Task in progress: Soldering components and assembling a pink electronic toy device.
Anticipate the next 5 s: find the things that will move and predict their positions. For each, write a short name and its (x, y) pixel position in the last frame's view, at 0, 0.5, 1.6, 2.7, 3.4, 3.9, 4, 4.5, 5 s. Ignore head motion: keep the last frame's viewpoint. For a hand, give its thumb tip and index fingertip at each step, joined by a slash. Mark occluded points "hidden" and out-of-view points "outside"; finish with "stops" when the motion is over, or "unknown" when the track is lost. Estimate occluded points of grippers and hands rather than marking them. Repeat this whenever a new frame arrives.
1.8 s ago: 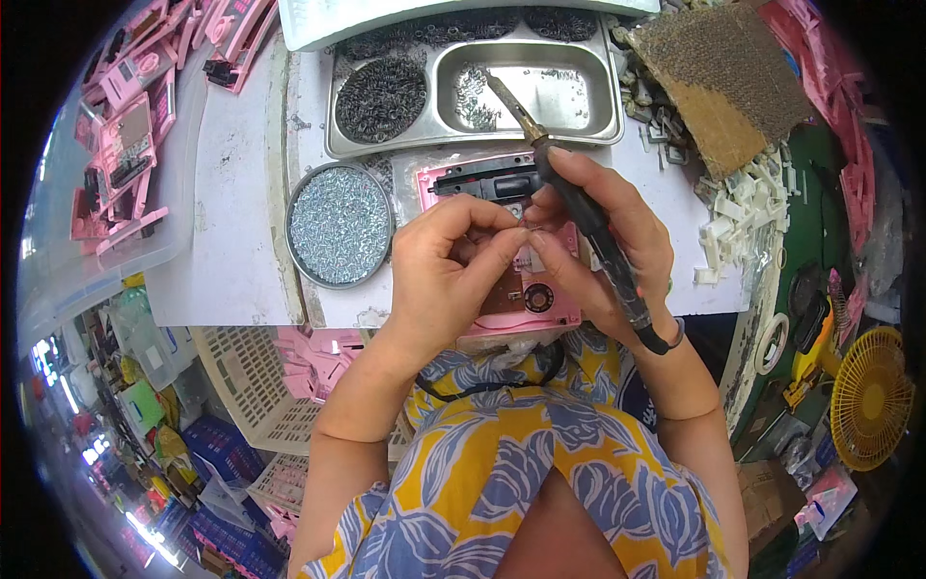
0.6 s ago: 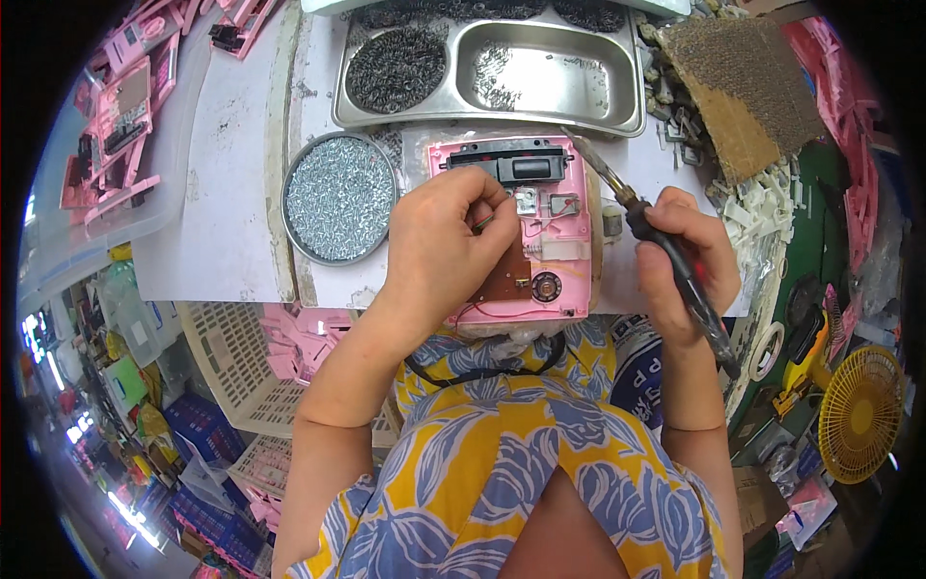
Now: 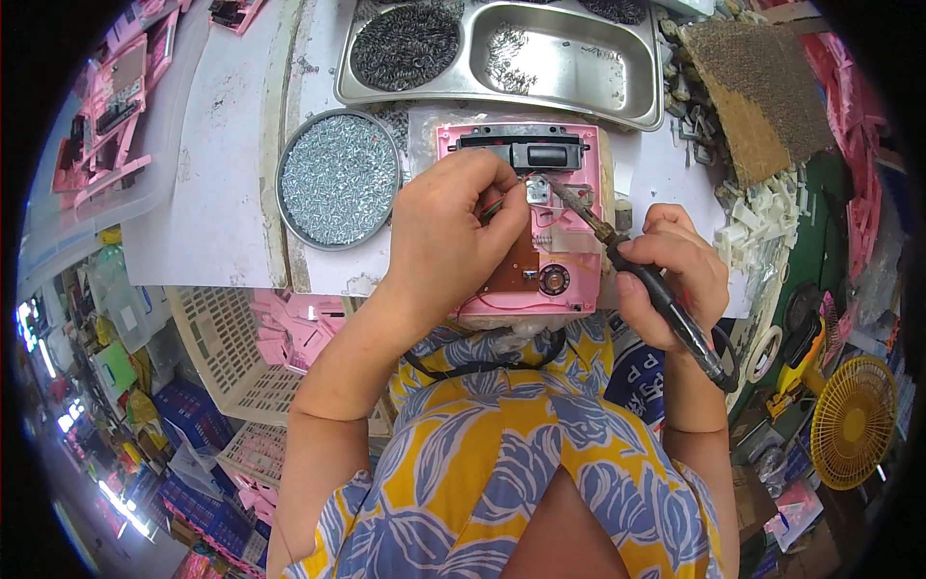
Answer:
soldering iron: (641, 275) (635, 270) (635, 267) (641, 258) (671, 286) (679, 283) (674, 284) (638, 270) (641, 263)
right hand: (617, 270)/(628, 249) (610, 261)/(617, 240) (608, 259)/(610, 237) (613, 250)/(614, 226) (653, 288)/(666, 263) (656, 285)/(672, 259) (653, 284)/(666, 259) (603, 255)/(607, 233) (604, 253)/(610, 223)

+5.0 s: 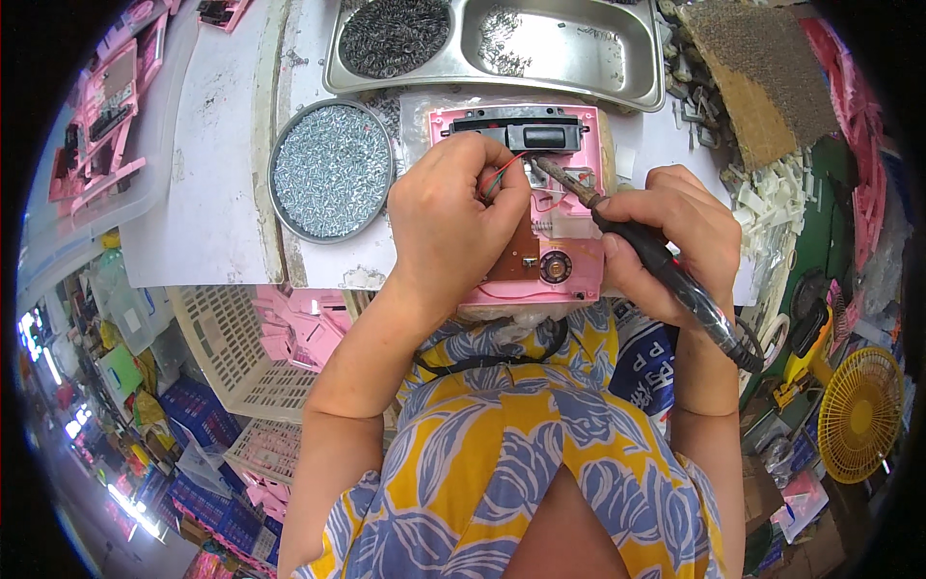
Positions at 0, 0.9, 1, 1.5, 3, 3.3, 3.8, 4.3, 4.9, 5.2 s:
soldering iron: (645, 249) (667, 262) (671, 262) (688, 265) (689, 335) (671, 330) (665, 324) (685, 333) (674, 338) (670, 335)
right hand: (607, 238)/(612, 207) (643, 261)/(652, 232) (647, 259)/(656, 231) (666, 264)/(681, 233) (664, 335)/(672, 312) (646, 331)/(653, 309) (637, 326)/(643, 303) (663, 336)/(672, 312) (647, 340)/(655, 319) (644, 336)/(649, 316)

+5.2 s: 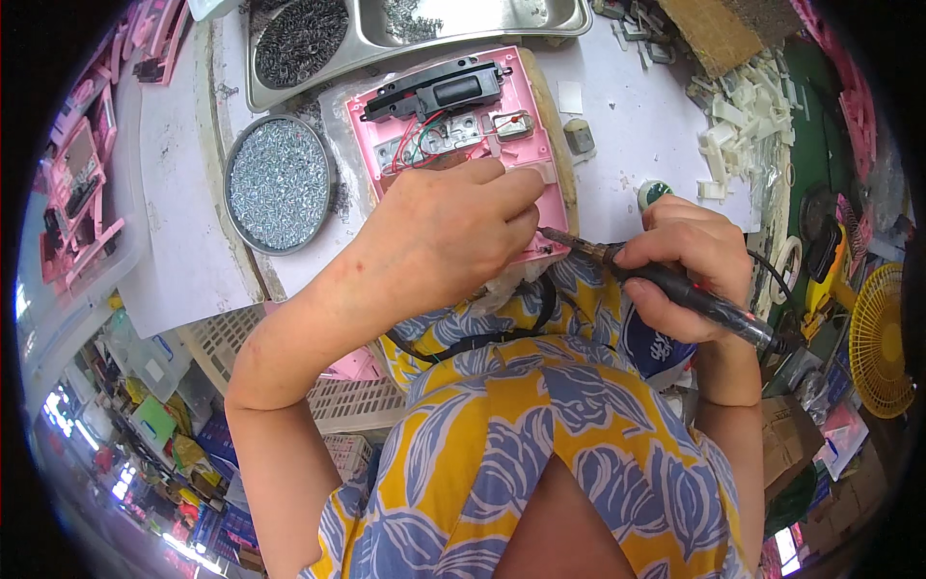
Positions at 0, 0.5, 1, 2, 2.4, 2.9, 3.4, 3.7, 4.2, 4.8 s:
soldering iron: (658, 276) (758, 288) (845, 372) hidden hidden hidden hidden hidden hidden hidden
pink toy housing with wired electronics: (457, 155) (457, 155) (457, 155) (459, 168) (465, 171) (467, 169) (464, 169) (460, 171) (458, 183) (454, 180)
left hand: (494, 247)/(518, 214) (492, 241)/(509, 216) (471, 226)/(509, 204) (483, 161)/(499, 125) (460, 153)/(480, 127) (462, 162)/(486, 125) (469, 225)/(477, 155) (443, 244)/(465, 164) (429, 268)/(474, 188) (468, 196)/(457, 27)
right hand: (628, 283)/(628, 259) (751, 294)/(753, 257) (856, 331)/(861, 331) (552, 229)/(556, 194) (521, 125)/(553, 119) (534, 124)/(541, 114) (528, 119)/(538, 117) (533, 125)/(549, 118) unknown

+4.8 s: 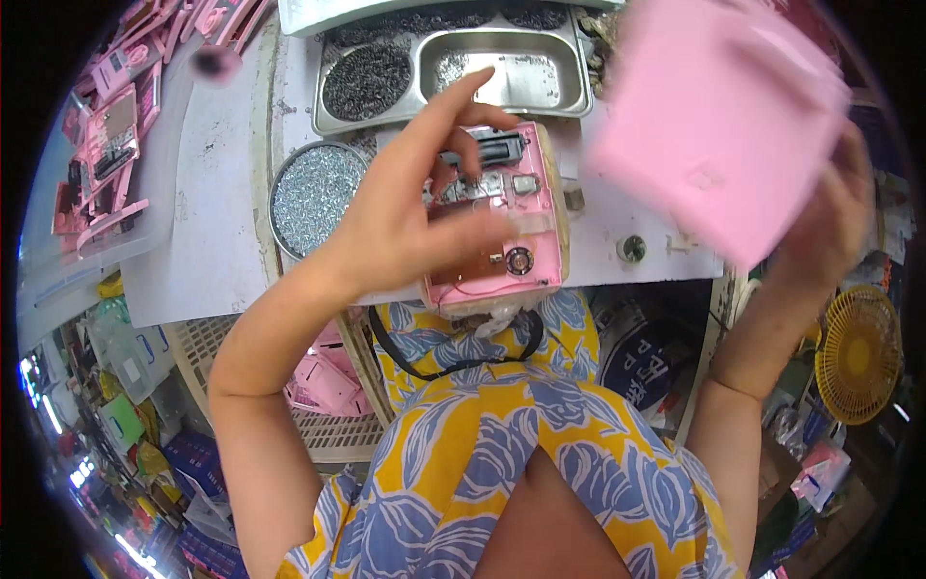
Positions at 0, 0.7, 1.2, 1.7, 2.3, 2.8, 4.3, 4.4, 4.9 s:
pink plastic back cover: (719, 127) (490, 203) (480, 212) stops
electric screwdriver: hidden hidden hidden outside (690, 143) (675, 233) (738, 220) (724, 205) (752, 194)
left hand: (501, 229)/(507, 110) (460, 227)/(414, 153) (441, 258)/(414, 211) (340, 205)/(335, 202) (455, 245)/(450, 234) (491, 262)/(485, 253) (347, 184)/(334, 178) (344, 207)/(332, 204) (321, 182)/(315, 192)
right hand: (825, 144)/(828, 94) (550, 242)/(560, 189) (541, 253)/(529, 197) unknown

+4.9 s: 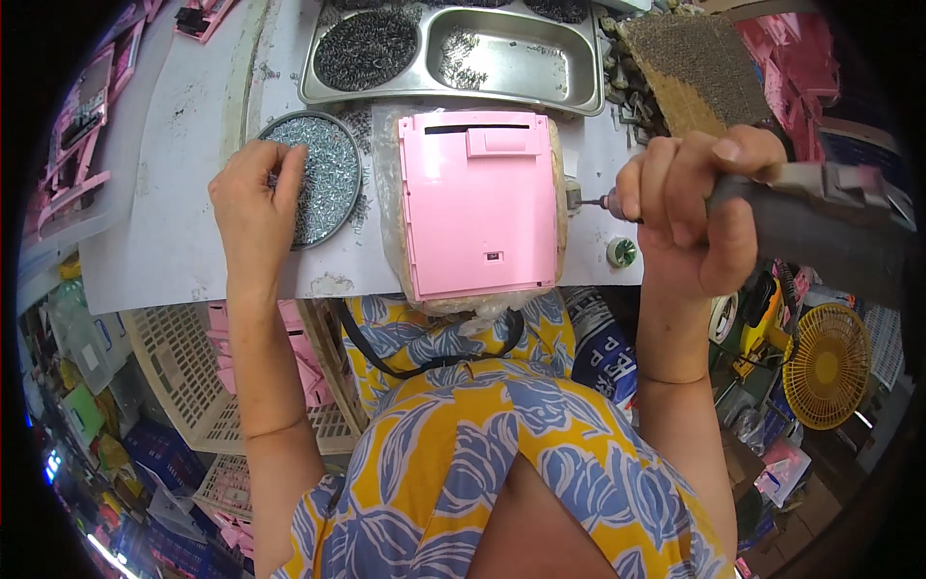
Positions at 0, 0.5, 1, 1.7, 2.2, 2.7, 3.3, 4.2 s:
electric screwdriver: (781, 224) (771, 289) (785, 199) (711, 101) (669, 104) outside outside (450, 63)
left hand: (302, 153)/(293, 165) (511, 262)/(521, 246) (503, 214)/(481, 211) (492, 208)/(487, 207) (482, 217)/(484, 197) (333, 188)/(327, 181) (421, 245)/(398, 238) (424, 221)/(412, 214)
right hand: (748, 250)/(740, 157) (772, 414)/(765, 269) (769, 184)/(748, 109) (592, 90)/(601, 64) (668, 240)/(569, 64) (465, 9)/outside (436, 28)/outside (515, 119)/(399, 18)

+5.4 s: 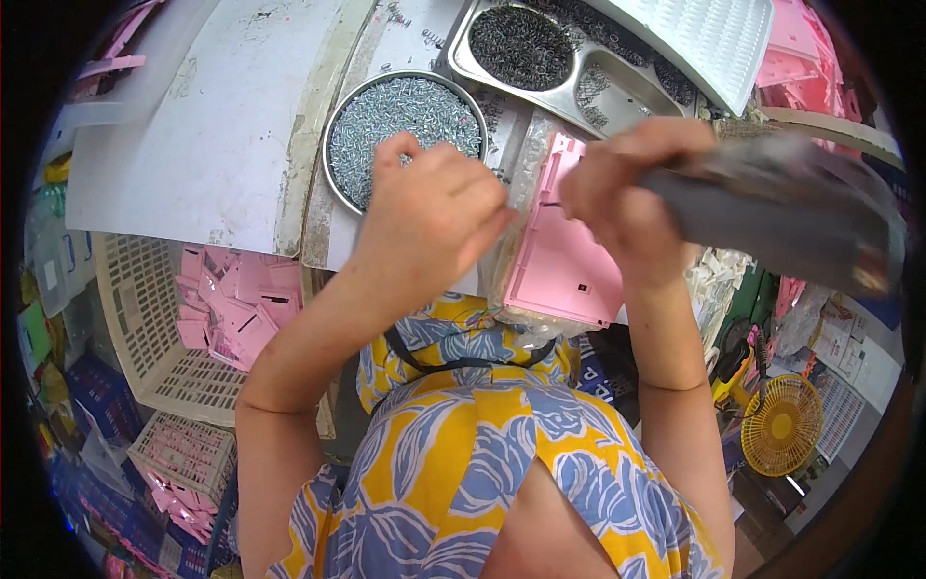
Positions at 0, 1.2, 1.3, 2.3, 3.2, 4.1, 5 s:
pink plastic back cover: (570, 239) (570, 239) (570, 239) (246, 342) hidden hidden hidden
electric screwdriver: (745, 210) (672, 461) (665, 476) (853, 351) hidden hidden hidden
left hand: (496, 209)/(493, 200) (425, 240)/(458, 195) (428, 242)/(461, 200) (246, 360)/(254, 345) unknown
right hand: (655, 222)/(648, 158) (557, 400)/(585, 350) (541, 399)/(573, 353) (850, 363)/(857, 298) (754, 281)/(806, 247) (655, 269)/(659, 259) (607, 233)/(622, 246)

